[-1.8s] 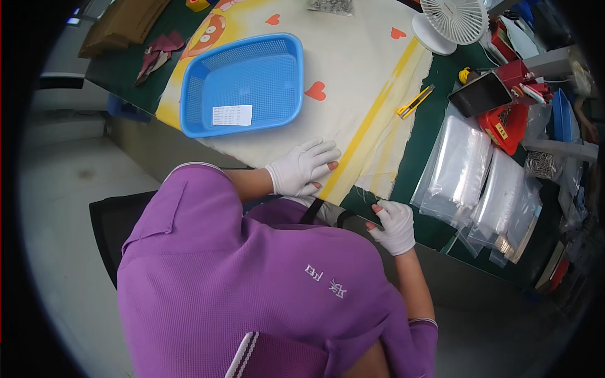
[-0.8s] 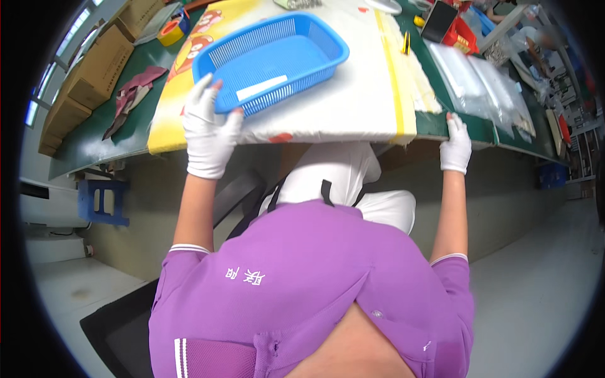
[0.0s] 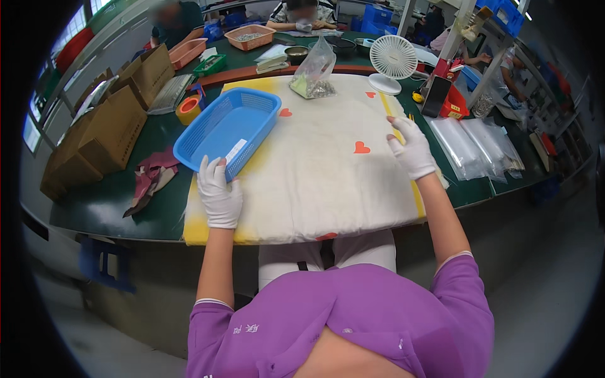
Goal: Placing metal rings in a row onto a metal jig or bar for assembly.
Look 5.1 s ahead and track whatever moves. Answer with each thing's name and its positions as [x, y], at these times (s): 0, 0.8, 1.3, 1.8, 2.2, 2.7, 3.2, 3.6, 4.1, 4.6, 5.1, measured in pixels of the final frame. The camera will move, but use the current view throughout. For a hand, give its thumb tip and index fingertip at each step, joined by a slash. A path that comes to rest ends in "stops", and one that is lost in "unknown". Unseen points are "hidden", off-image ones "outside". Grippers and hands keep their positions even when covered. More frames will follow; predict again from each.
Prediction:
clear plastic bag of metal rings: [314, 72] [316, 75] [309, 98] [312, 103] [311, 102] [306, 106] [309, 107] [305, 106] [308, 110] [314, 108] [337, 122]
left hand: [232, 181]/[224, 161] [227, 181]/[217, 165] [223, 181]/[212, 166] [301, 125]/[294, 118] [299, 127]/[302, 117] [316, 138]/[323, 122] [317, 139]/[324, 125] [318, 138]/[323, 124] [310, 135]/[312, 117] [313, 131]/[308, 117] [334, 163]/[328, 143]
right hand: [388, 137]/[389, 119] [319, 97]/[332, 84] [299, 139]/[300, 137] [326, 138]/[324, 138] [308, 109]/[309, 104] [316, 112]/[315, 107] [297, 111]/[296, 103] [317, 115]/[315, 109] [319, 108]/[317, 106] [353, 149]/[345, 132] [352, 167]/[336, 156]

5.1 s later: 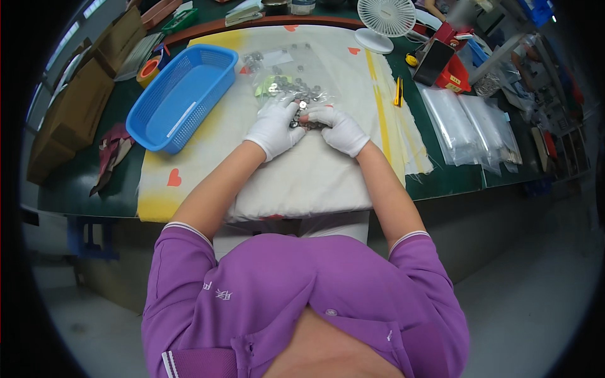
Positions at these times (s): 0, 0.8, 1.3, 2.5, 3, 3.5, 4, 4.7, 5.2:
bunch of silver metal rings: [303, 113] [293, 135] [297, 143] [277, 136] stops
left hand: [299, 127]/[295, 103] [275, 156]/[272, 129] [284, 156]/[284, 139] [282, 166]/[280, 161] [279, 162]/[278, 153] [284, 168]/[281, 158] [286, 169]/[282, 160] [281, 157]/[283, 146] [278, 158]/[280, 152]
right hand: [320, 132]/[302, 119] [315, 143]/[310, 126] [314, 153]/[311, 140] [300, 162]/[297, 151] [304, 154]/[304, 145] [312, 163]/[310, 151] [305, 173]/[305, 156] [316, 158]/[310, 146] [309, 148]/[300, 140]

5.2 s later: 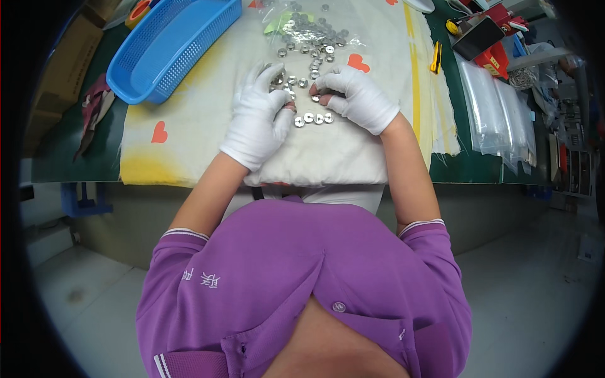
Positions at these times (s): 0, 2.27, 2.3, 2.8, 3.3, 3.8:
small silver metal ring: [316, 98] [337, 117] stops
small silver metal ring: [289, 107] [289, 121] stops
left hand: [287, 110]/[289, 103] [288, 132]/[284, 110] [288, 132]/[285, 108] [282, 126]/[298, 109] [273, 114]/[292, 97] [204, 126]/[201, 102]
right hand: [325, 102]/[315, 91] [336, 100]/[337, 95] [335, 91]/[337, 91] [358, 209]/[351, 202] [406, 169]/[405, 168] [420, 137]/[420, 133]

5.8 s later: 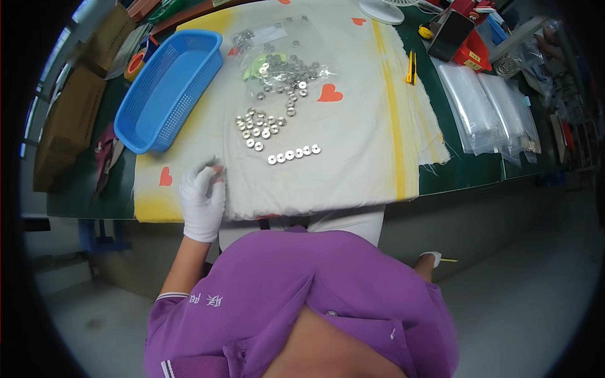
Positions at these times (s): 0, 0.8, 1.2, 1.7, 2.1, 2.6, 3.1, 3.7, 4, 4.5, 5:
thin gold metal bar: [446, 260] [281, 143] [290, 150] [286, 149] [275, 158] [277, 159] [280, 163] stops
left hand: [219, 183]/[216, 169] [240, 154]/[237, 133] [255, 162]/[257, 153] [250, 156]/[251, 150] [240, 168]/[238, 162] [242, 169]/[240, 164] [247, 172]/[247, 167] [254, 172]/[252, 168] [256, 172]/[252, 170] [254, 166]/[253, 162] [248, 155]/[253, 159]
right hand: [420, 269]/[421, 264] [328, 144]/[315, 131] [326, 149]/[314, 137] [326, 142]/[318, 137] [317, 155]/[309, 148] [318, 156]/[315, 150] [318, 160]/[312, 155] [313, 164]/[312, 157] [313, 165]/[311, 158] [311, 163]/[312, 151] [308, 167]/[309, 154]

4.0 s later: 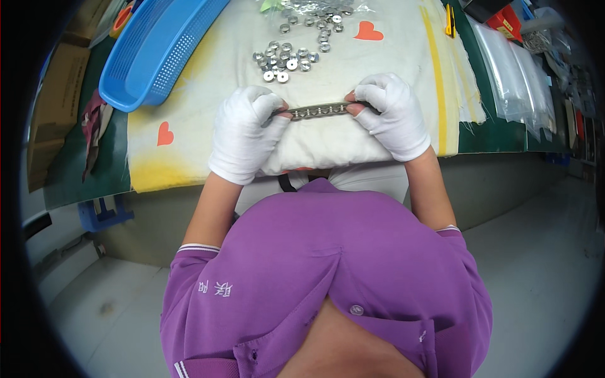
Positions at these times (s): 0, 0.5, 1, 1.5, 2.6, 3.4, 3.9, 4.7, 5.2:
thin gold metal bar: [320, 107] [321, 100] [324, 103] [322, 102] [325, 101] [320, 104] [313, 101] [207, 28] [455, 69]
left hand: [285, 114]/[282, 110] [285, 105]/[283, 101] [279, 92]/[282, 98] [274, 87]/[282, 101] [279, 96]/[279, 93] [267, 88]/[269, 87] [260, 83]/[263, 76] [146, 33]/[155, 22] [282, 73]/[272, 43]
right hand: [354, 108]/[354, 100] [353, 106]/[355, 92] [352, 110]/[353, 95] [353, 108]/[352, 96] [354, 108]/[355, 89] [345, 114]/[346, 90] [346, 109]/[337, 85] [256, 20]/outside [467, 99]/[464, 79]

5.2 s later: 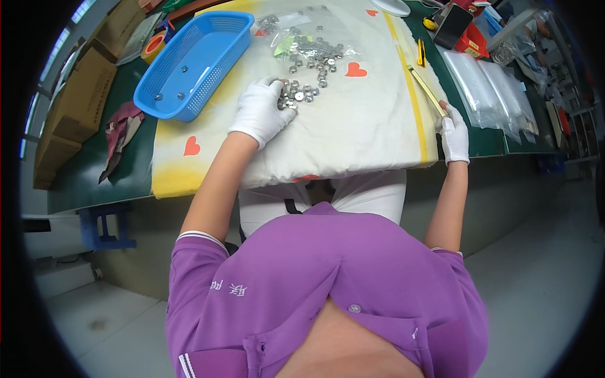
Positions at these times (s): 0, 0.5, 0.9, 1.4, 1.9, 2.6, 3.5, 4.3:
bunch of silver metal rings: [297, 94] [321, 97] [321, 103] [327, 109] [331, 114] [309, 120] [281, 123] [263, 122]
left hand: [289, 107]/[281, 83] [309, 130]/[313, 86] [310, 124]/[310, 97] [320, 113]/[318, 97] [317, 125]/[317, 112] [301, 130]/[298, 120] [278, 135]/[274, 119] [256, 138]/[252, 121]
right hand: [442, 116]/[438, 101] [329, 109]/[325, 87] [332, 116]/[324, 94] [334, 119]/[331, 101] [340, 123]/[336, 109] [317, 127]/[319, 115] [302, 131]/[302, 119] [284, 130]/[280, 113]

